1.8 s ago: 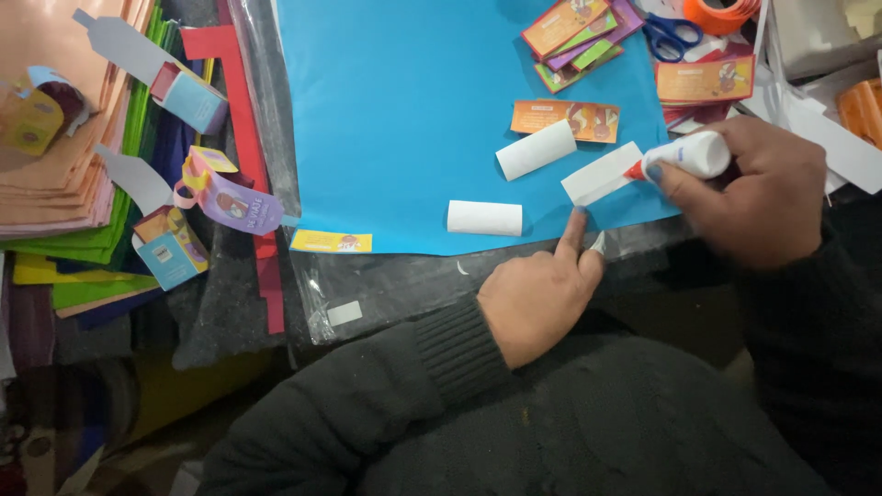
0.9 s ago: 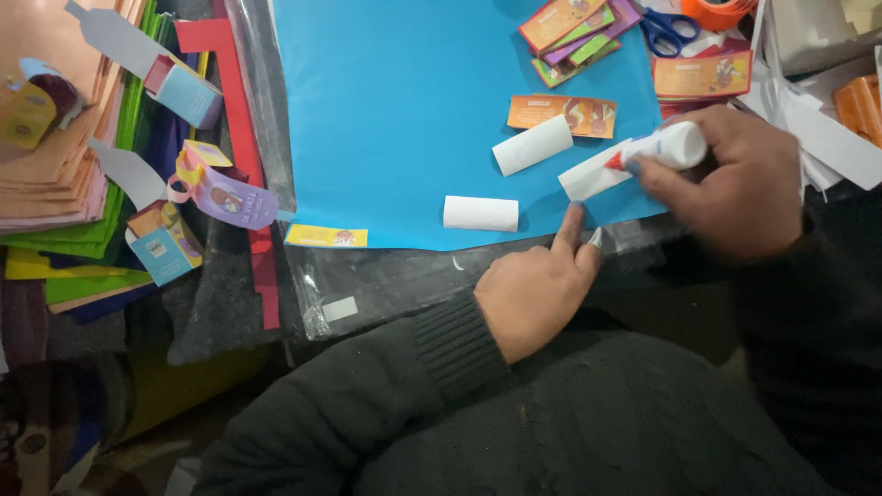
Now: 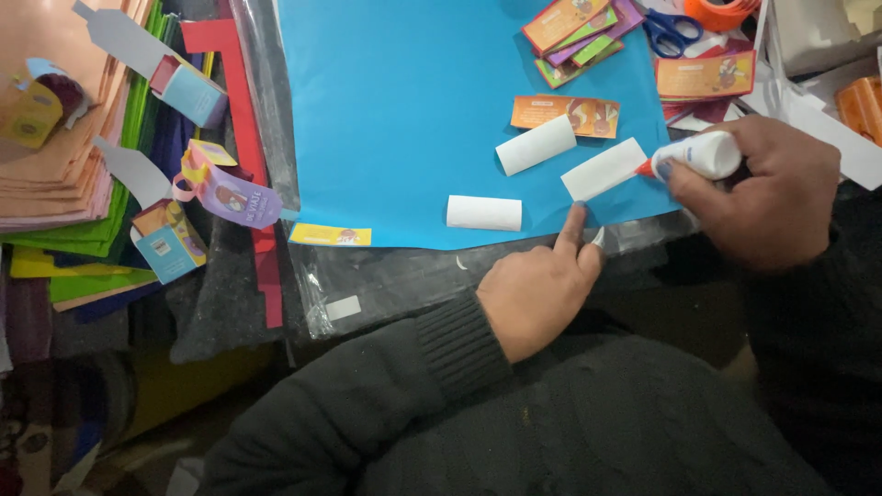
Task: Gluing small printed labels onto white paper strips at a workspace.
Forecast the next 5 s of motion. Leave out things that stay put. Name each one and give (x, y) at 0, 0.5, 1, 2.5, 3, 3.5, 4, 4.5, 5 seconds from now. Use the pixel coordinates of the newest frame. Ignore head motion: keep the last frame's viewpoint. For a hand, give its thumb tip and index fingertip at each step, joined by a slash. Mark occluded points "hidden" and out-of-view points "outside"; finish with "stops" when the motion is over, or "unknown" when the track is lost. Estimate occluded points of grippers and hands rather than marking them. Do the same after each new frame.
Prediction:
white glue bottle with red nozzle: (696, 157) (703, 146) (639, 167) (663, 169) (695, 161) (577, 125) (576, 123) (563, 128) (565, 122)
left hand: (582, 274)/(576, 256) (583, 274)/(578, 255) (583, 273)/(582, 254) (587, 273)/(586, 253) (587, 273)/(584, 254) (588, 274)/(579, 257) (590, 276)/(592, 250) (582, 300)/(580, 264) (506, 218)/(498, 198)
right hand: (661, 166)/(689, 156) (671, 156)/(703, 145) (619, 182)/(641, 162) (635, 188)/(662, 168) (667, 174)/(699, 157) (558, 151)/(580, 121) (555, 149)/(574, 123) (542, 149)/(566, 127) (546, 146)/(570, 118)

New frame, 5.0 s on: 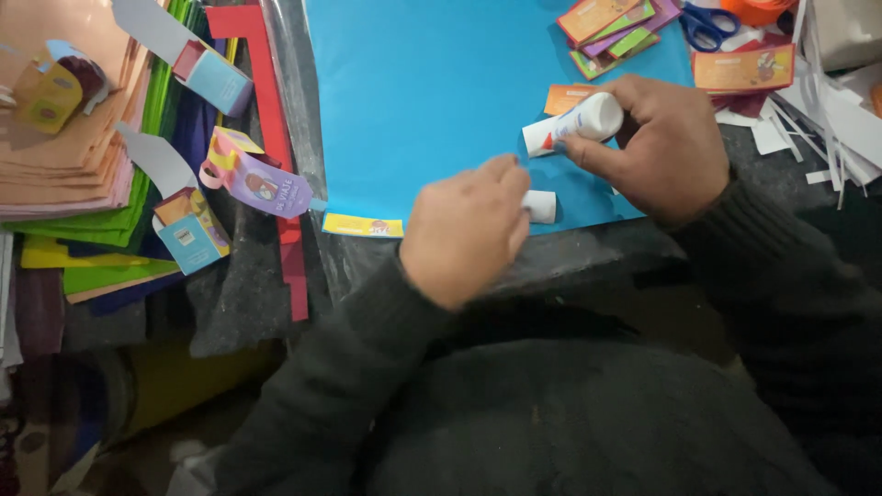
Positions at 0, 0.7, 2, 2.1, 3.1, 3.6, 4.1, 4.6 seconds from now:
white glue bottle with red nozzle: (586, 121) (592, 121) (587, 95) (602, 87) (595, 114) (568, 123) (570, 115) (602, 95)
left hand: (526, 214)/(518, 194) (502, 185)/(508, 141) stops
right hand: (566, 145)/(590, 118) (573, 142)/(592, 116) (564, 117)/(587, 101) (575, 111)/(610, 100) (573, 133)/(604, 116) (547, 145)/(562, 93) (548, 137)/(561, 114) (573, 120)/(601, 104)

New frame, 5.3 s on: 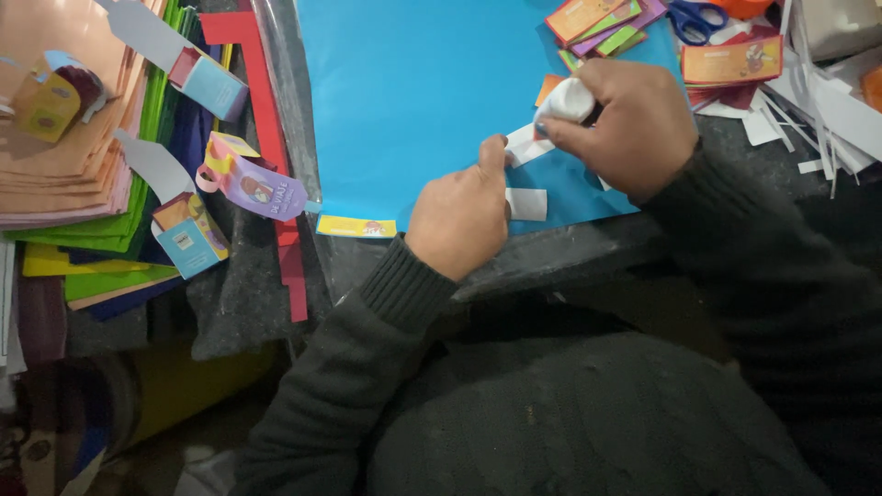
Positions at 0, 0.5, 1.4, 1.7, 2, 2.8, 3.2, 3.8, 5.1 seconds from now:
white glue bottle with red nozzle: (565, 106) (587, 92) (566, 108) (597, 96) (553, 115) (700, 72) (727, 82) (739, 90) (736, 98)
orange printed label with white back: (549, 88) (549, 88) (549, 88) (549, 88) (549, 88) (549, 88) (549, 88) (599, 111) (509, 75)
left hand: (498, 193)/(497, 150) (497, 193)/(497, 152) (496, 193)/(494, 155) (495, 190)/(493, 150) (494, 194)/(492, 149) (490, 187)/(492, 133) (532, 96)/(541, 87) (568, 103)/(565, 88) (481, 76)/(479, 75)
right hand: (545, 124)/(574, 102) (561, 117)/(592, 95) (546, 131)/(574, 108) (572, 117)/(601, 101) (538, 137)/(553, 116) (677, 90)/(699, 75) (718, 99)/(732, 82) (719, 102)/(738, 82) (720, 106)/(740, 93)

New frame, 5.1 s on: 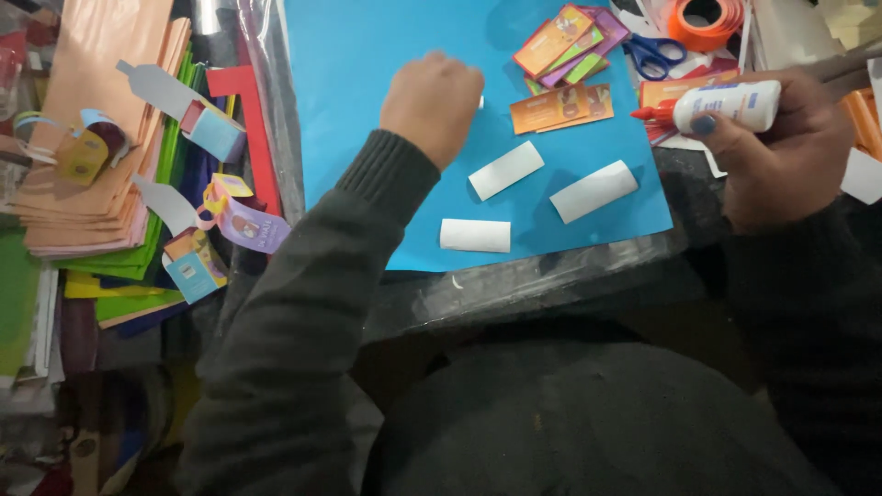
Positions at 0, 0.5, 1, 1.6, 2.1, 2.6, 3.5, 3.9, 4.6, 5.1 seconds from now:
white glue bottle with red nozzle: (721, 107) (730, 105) (732, 105) (740, 102) (723, 113) (725, 107) (705, 97) (719, 88) (703, 97) (705, 101)
orange printed label with white back: (480, 101) (455, 130) (460, 125) stops
left hand: (466, 97)/(464, 97) (440, 146)/(436, 107) (451, 143)/(450, 93) (452, 146)/(446, 114) (445, 248)/(436, 226) (449, 253)/(439, 215) (451, 199)/(442, 185) (531, 85)/(532, 86) (527, 113)/(531, 97) (524, 98)/(531, 94)
right hand: (702, 116)/(726, 101) (717, 112)/(733, 102) (719, 112)/(736, 97) (727, 109)/(741, 96) (723, 125)/(730, 91) (712, 128)/(731, 97) (699, 119)/(714, 81) (714, 105)/(730, 69) (692, 117)/(710, 82) (693, 117)/(714, 82)

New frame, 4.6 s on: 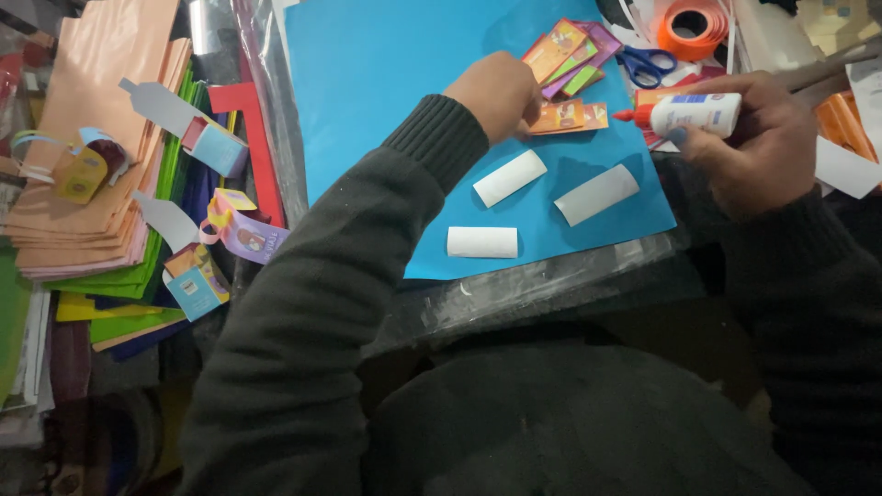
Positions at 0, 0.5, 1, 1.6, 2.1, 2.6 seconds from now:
white glue bottle with red nozzle: (690, 114) (693, 118) (712, 113) (752, 88) (747, 82) (780, 80)
small orange printed label with white back: (555, 117) (554, 116) (545, 89) (416, 192) (416, 195) (457, 177)
left hand: (523, 133)/(526, 118) (519, 119)/(526, 115) (508, 93)/(508, 92) (385, 187)/(377, 172) (408, 199)/(398, 182) (477, 184)/(433, 152)
right hand: (681, 133)/(696, 101) (683, 133)/(700, 100) (702, 130)/(717, 94) (748, 116)/(750, 96) (742, 99)/(750, 79) (807, 109)/(804, 106)

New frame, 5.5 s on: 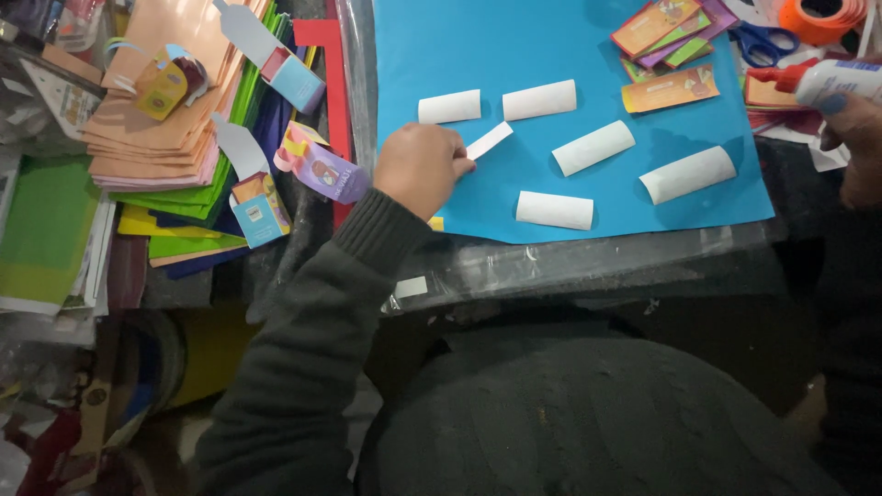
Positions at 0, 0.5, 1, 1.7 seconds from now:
left hand: (472, 160)/(459, 159) (475, 173)/(458, 154) (479, 128)/(486, 115) (481, 129)/(491, 118)

